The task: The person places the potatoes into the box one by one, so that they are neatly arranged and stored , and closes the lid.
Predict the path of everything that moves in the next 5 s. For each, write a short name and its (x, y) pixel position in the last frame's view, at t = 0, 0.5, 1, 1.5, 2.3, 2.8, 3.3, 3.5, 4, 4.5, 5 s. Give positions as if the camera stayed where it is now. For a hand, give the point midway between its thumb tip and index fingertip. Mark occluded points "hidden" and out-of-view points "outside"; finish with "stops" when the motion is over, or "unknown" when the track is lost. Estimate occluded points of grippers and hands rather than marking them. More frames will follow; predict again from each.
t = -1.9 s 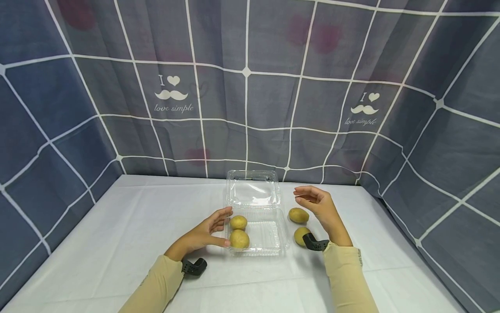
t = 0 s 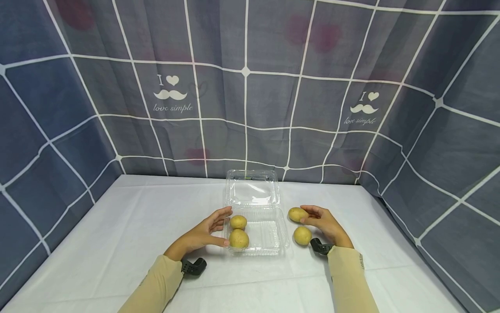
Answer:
oval yellow potato: (298, 215) (298, 214) (300, 214) (301, 210) (291, 212) (286, 216) (281, 219) (279, 219) (273, 223) (267, 227) (263, 234)
right hand: (300, 216) (300, 217) (303, 215) (303, 212) (294, 214) (287, 217) (283, 220) (281, 221) (275, 224) (268, 229) (263, 235)

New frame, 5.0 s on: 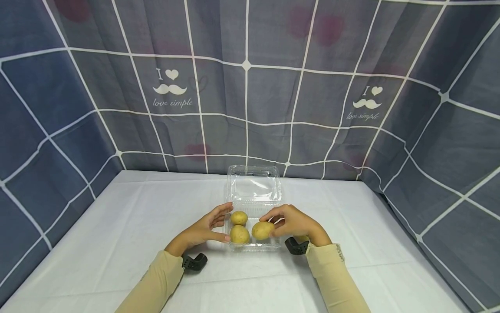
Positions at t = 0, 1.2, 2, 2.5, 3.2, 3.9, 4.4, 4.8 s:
right hand: (264, 232) (263, 239) (264, 233) (268, 217) (285, 209) (300, 218) (303, 229) (304, 234)

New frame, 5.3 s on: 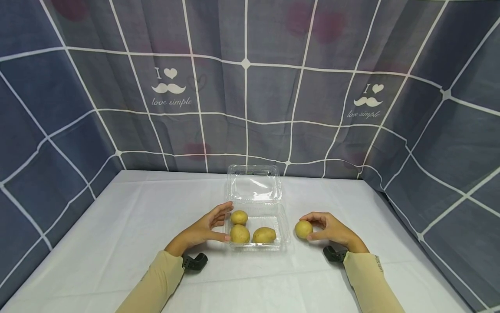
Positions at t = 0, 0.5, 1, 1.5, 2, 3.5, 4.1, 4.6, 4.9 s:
round yellow potato: (303, 230) (300, 223) (297, 220) (292, 218) (286, 216) (271, 213) (267, 215) (262, 216) (261, 216)
right hand: (304, 232) (300, 225) (296, 222) (290, 219) (285, 218) (270, 216) (265, 217) (261, 218) (260, 218)

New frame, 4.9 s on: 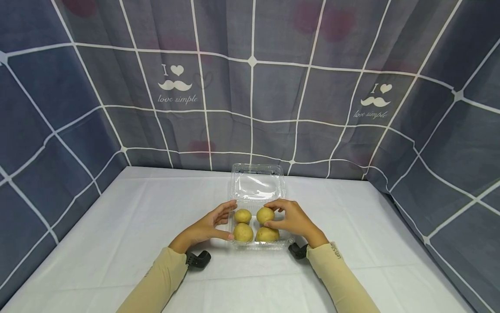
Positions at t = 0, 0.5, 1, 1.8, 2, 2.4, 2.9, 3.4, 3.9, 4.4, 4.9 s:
right hand: (263, 217) (261, 219) (260, 219) (262, 218) (263, 218) (267, 211) (277, 202) (286, 201) (288, 206) (285, 209) (285, 209)

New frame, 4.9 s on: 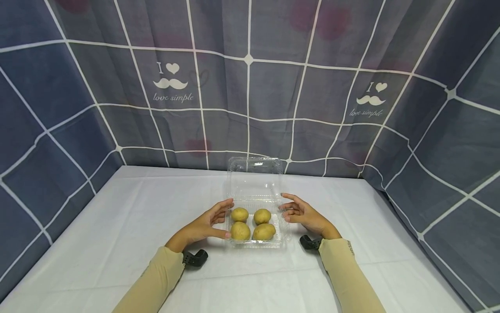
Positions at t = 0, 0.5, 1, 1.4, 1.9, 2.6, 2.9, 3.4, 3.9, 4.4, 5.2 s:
clear plastic box with hinged lid: (255, 204) (256, 203) (256, 204) (256, 206) (257, 209) (256, 215) (256, 216) (256, 218) stops

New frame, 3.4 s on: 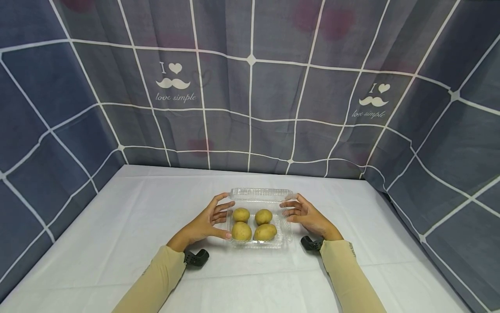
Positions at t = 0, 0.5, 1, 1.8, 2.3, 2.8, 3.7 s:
left hand: (229, 215) (229, 214) (226, 205) (228, 205) (229, 211) (230, 216) unknown

